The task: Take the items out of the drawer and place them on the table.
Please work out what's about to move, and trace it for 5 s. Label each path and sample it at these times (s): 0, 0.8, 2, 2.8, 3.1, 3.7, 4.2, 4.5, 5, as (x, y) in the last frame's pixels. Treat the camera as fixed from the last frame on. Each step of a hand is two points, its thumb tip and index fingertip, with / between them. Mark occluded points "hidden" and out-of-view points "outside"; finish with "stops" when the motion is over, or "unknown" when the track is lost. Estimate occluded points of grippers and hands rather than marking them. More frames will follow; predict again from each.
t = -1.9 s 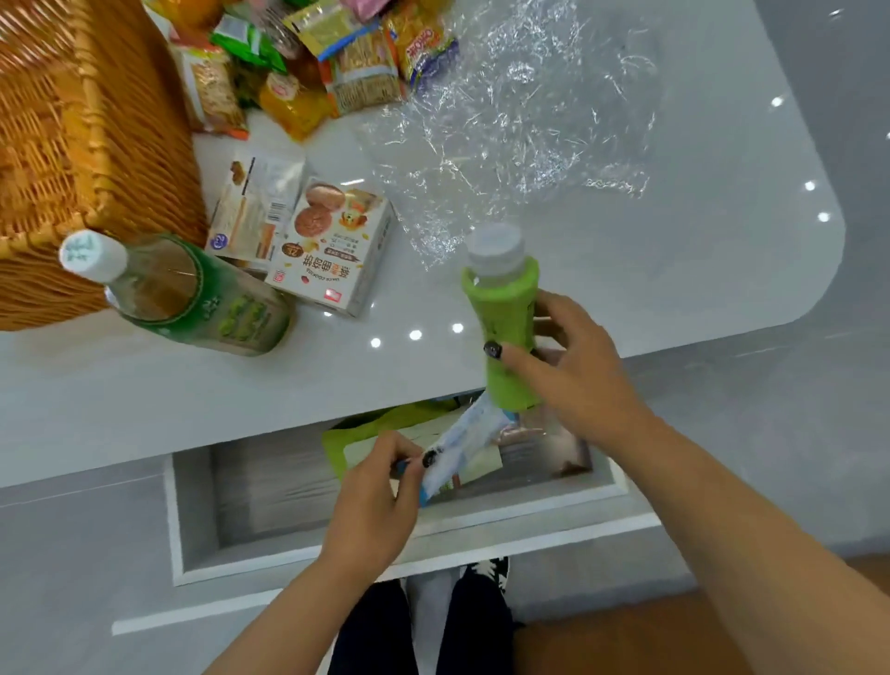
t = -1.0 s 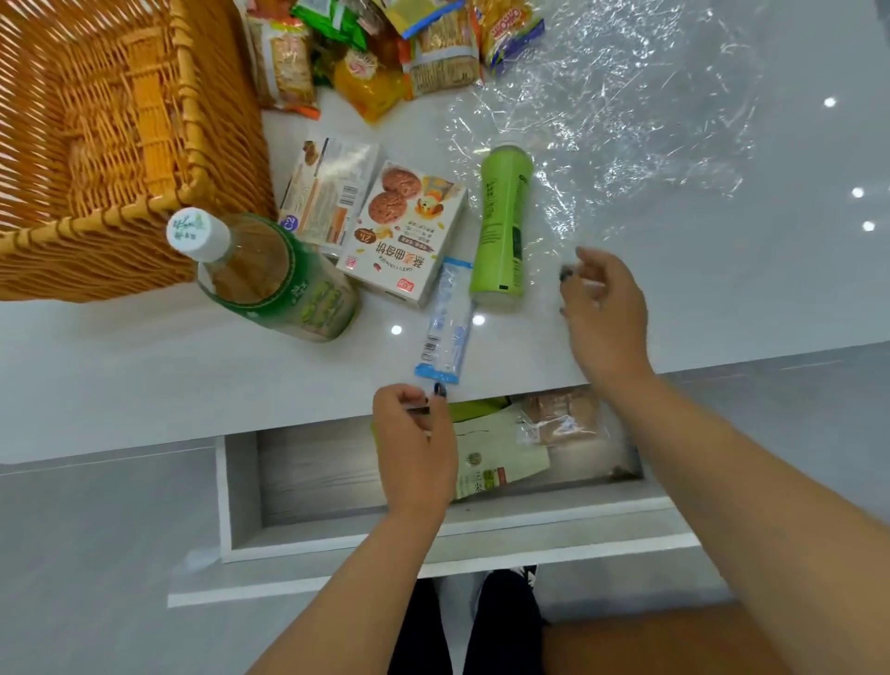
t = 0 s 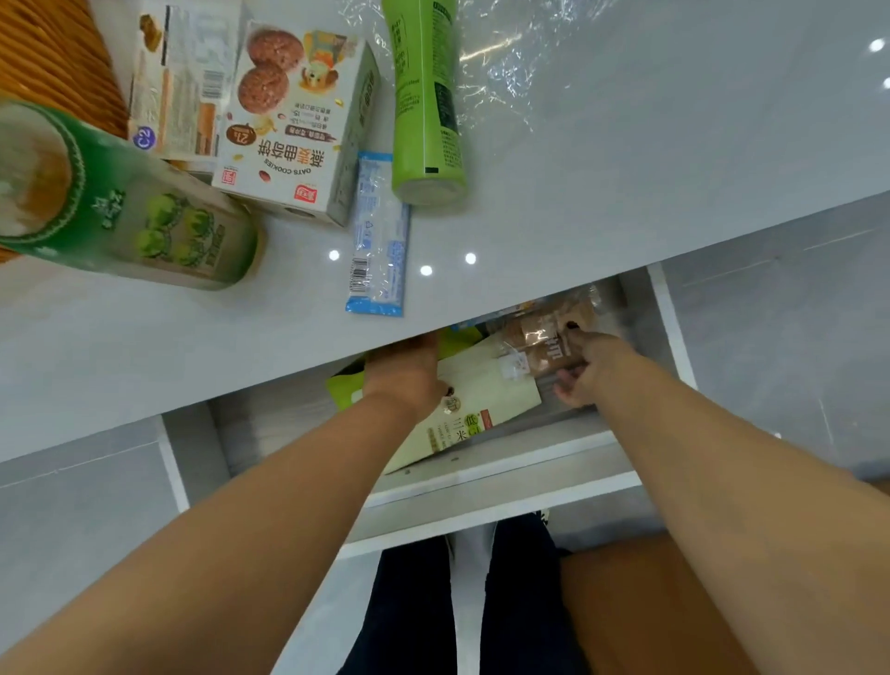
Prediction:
clear pack of brown hawthorn slices: (549, 335) (554, 333) (556, 371) (567, 221) (452, 39) (368, 23) stops
small blue snack packet: hidden (471, 333) (515, 410) (434, 316) (310, 81) (272, 5) stops
pale and bright green pouches: (445, 398) (440, 419) (404, 424) (378, 433) (378, 433) (378, 433) (394, 421) (380, 428) (417, 441)
left hand: (447, 380)/(432, 316) (417, 379)/(462, 336) (365, 424)/(377, 393) (412, 322)/(390, 242) (279, 96)/(251, 80) (334, 400)/(329, 367) (334, 424)/(314, 436) (305, 421)/(308, 462) (316, 440)/(315, 465)
right hand: (557, 330)/(557, 346) (570, 346)/(565, 346) (563, 400)/(568, 386) (634, 258)/(651, 218) (505, 90)/(497, 61) (494, 231)/(495, 197) (447, 420)/(460, 395) (436, 417)/(448, 410) (506, 445)/(490, 419)

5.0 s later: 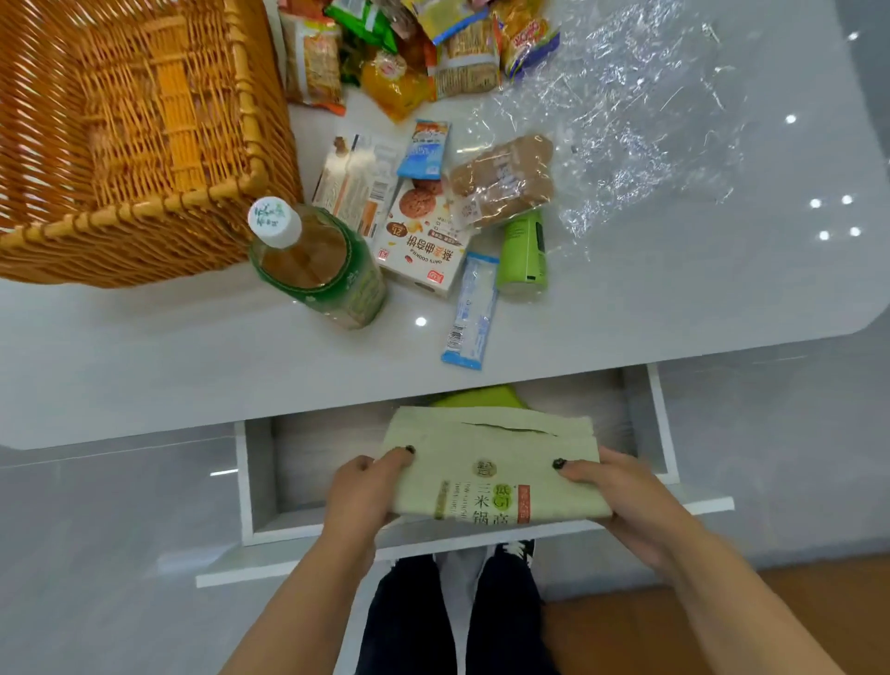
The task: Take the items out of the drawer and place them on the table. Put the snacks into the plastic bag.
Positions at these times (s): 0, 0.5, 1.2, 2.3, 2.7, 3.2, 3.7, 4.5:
pale and bright green pouches: (489, 462) (531, 220) (449, 124) stops
white table drawer: (459, 480) (459, 480) (459, 480) (446, 451) (430, 444) (413, 416) hidden hidden
left hand: (410, 452)/(401, 472) (452, 214)/(446, 191) (412, 368)/(397, 325) (373, 519)/(355, 409) (337, 509)/(302, 401) (268, 462)/(259, 375) (235, 405)/(263, 371) outside
right hand: (556, 473)/(543, 453) (610, 278)/(607, 246) (503, 234)/(501, 253) (519, 505)/(469, 402) (396, 477)/(336, 407) (397, 439)/(365, 389) (389, 411)/(353, 356) outside

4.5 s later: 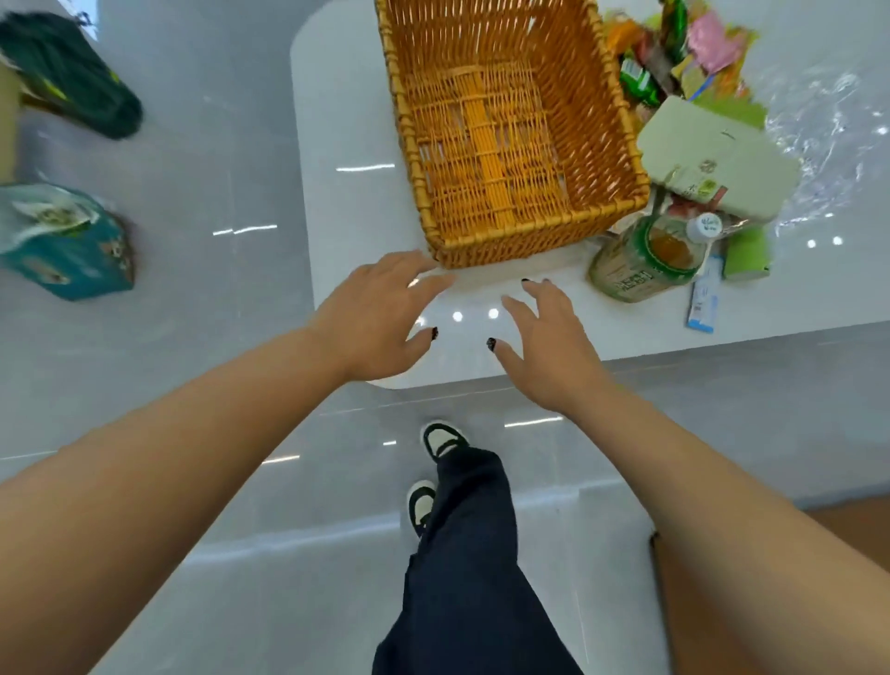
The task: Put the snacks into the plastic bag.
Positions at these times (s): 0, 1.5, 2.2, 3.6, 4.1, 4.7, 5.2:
left hand: (435, 324)/(448, 265) outside outside outside outside (611, 22)/(622, 33) (598, 25)/(613, 38)
right hand: (495, 335)/(509, 290) outside outside outside outside (550, 23)/(594, 24) (560, 14)/(577, 15)

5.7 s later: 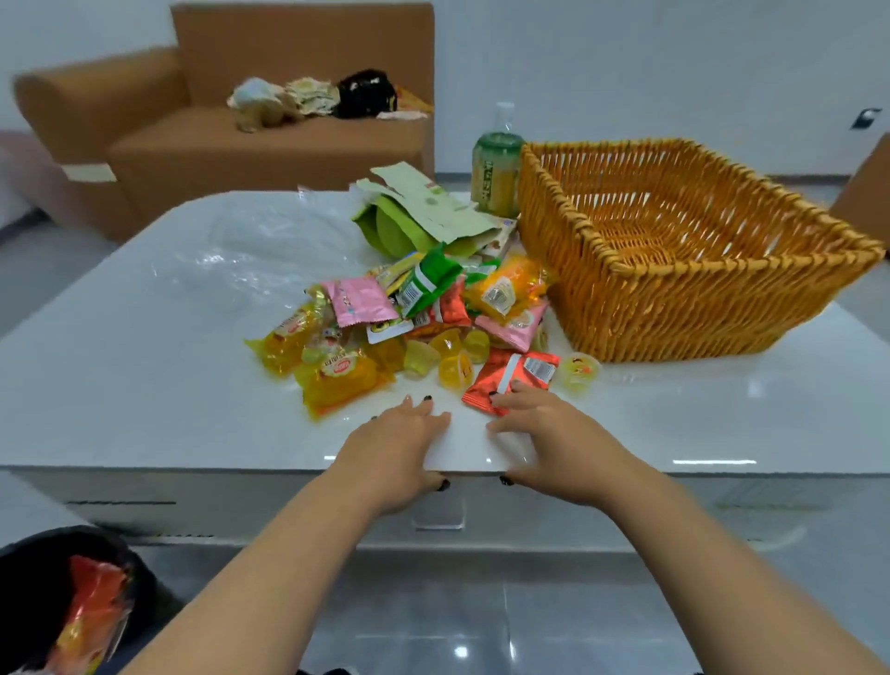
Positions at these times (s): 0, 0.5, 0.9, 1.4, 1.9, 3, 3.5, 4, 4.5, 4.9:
clear plastic bag: (271, 250) (271, 250) (271, 250) (251, 239) (287, 239) (430, 367) (394, 492) (378, 516) (390, 446) (376, 491)
left hand: (448, 471)/(453, 396) (334, 304)/(347, 355) (289, 275)/(283, 228) (243, 257)/(257, 265) (252, 254)/(263, 249) (260, 282)/(147, 173) (361, 418)/(377, 393) (354, 465)/(358, 428) (270, 377)/(305, 376) (299, 393)/(330, 404)
right hand: (499, 464)/(479, 415) (461, 400)/(452, 387) (420, 393)/(413, 381) (438, 405)/(432, 396) (455, 392)/(446, 399) (572, 364)/(558, 348) (550, 373)/(589, 301) (464, 445)/(454, 431) (500, 399)/(439, 385) (368, 512)/(333, 447)

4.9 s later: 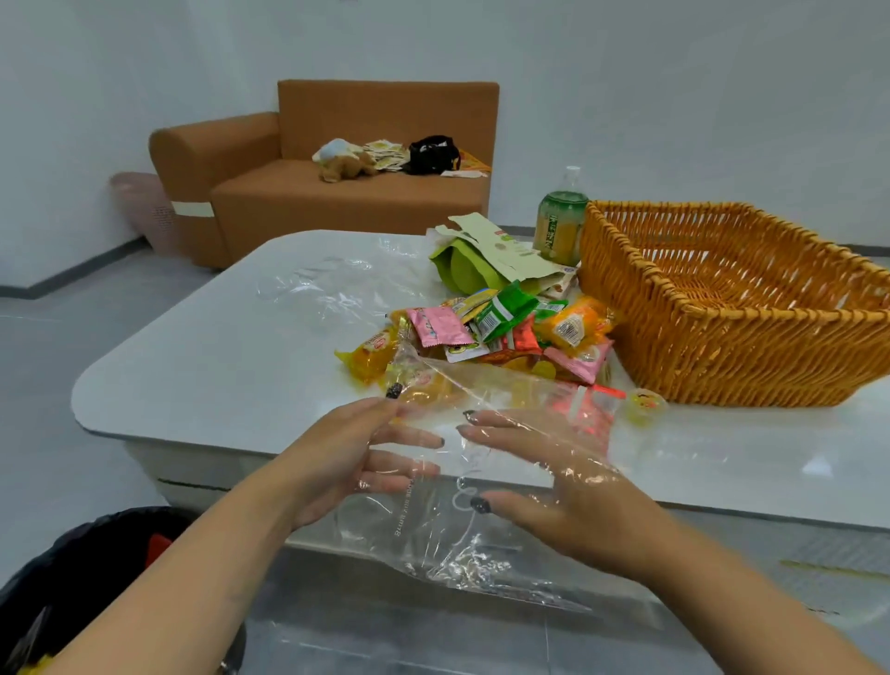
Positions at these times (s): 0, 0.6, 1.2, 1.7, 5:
clear plastic bag: (480, 480) (507, 504) (352, 381) (307, 348) (514, 445)
left hand: (407, 394)/(428, 408) (429, 413)/(452, 406) (249, 352)/(270, 345) (218, 346)/(237, 345) (437, 349)/(457, 354)
right hand: (474, 497)/(451, 434) (421, 563)/(440, 399) (515, 388)/(505, 368) (420, 404)/(408, 354) unknown

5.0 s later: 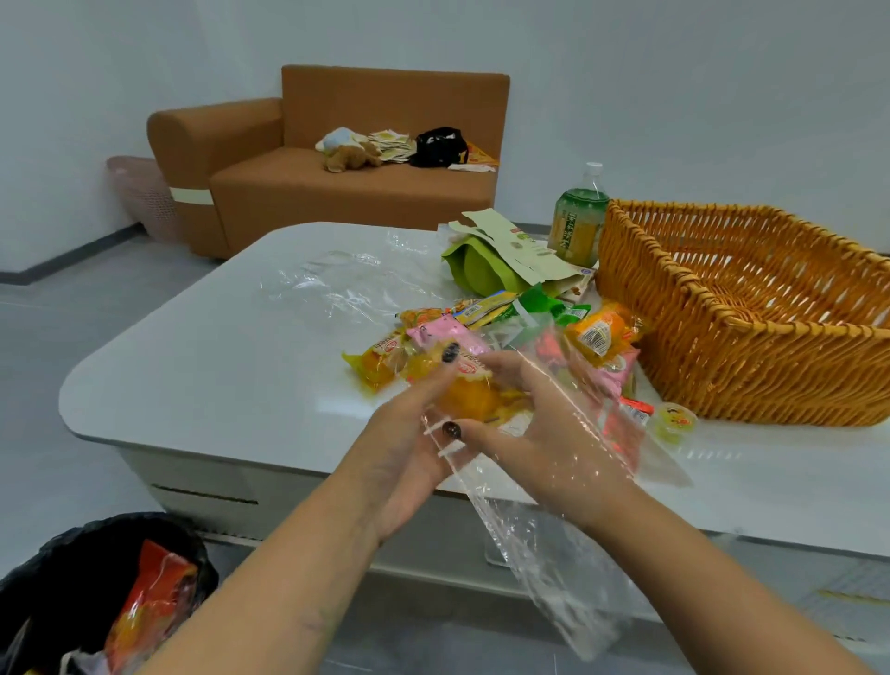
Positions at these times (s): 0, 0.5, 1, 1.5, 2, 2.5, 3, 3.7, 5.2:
clear plastic bag: (549, 473) (483, 446) (364, 405) (381, 412) (369, 409) (327, 399) (399, 423) (462, 437) (415, 445)
yellow jelly pouch: hidden (380, 385) (259, 382) (278, 373) (270, 362) (223, 355) (301, 347) (378, 368) (340, 383)
yellow jelly pouch: (380, 359) (380, 359) (380, 359) (380, 359) (380, 359) (372, 352) (583, 289) (634, 365) (592, 446)
orange jelly pouch with barcode: (605, 333) (605, 333) (605, 333) (605, 333) (605, 333) (605, 333) (604, 336) (602, 340) (603, 415)
pink snack packet: (448, 334) (448, 334) (448, 334) (449, 322) (461, 281) stops
green snack packet: (535, 306) (535, 306) (535, 306) (530, 283) (547, 265) (533, 278) stops
yellow packet with blue edge: (487, 309) (487, 309) (487, 309) (476, 284) (476, 278) (476, 272) stops
left hand: (465, 363)/(482, 365) (395, 366)/(427, 371) (269, 349)/(283, 357) (278, 343)/(298, 349) (271, 334)/(288, 345) (228, 325)/(246, 336) (317, 320)/(331, 329) (380, 333)/(395, 344) (344, 346)/(356, 354)

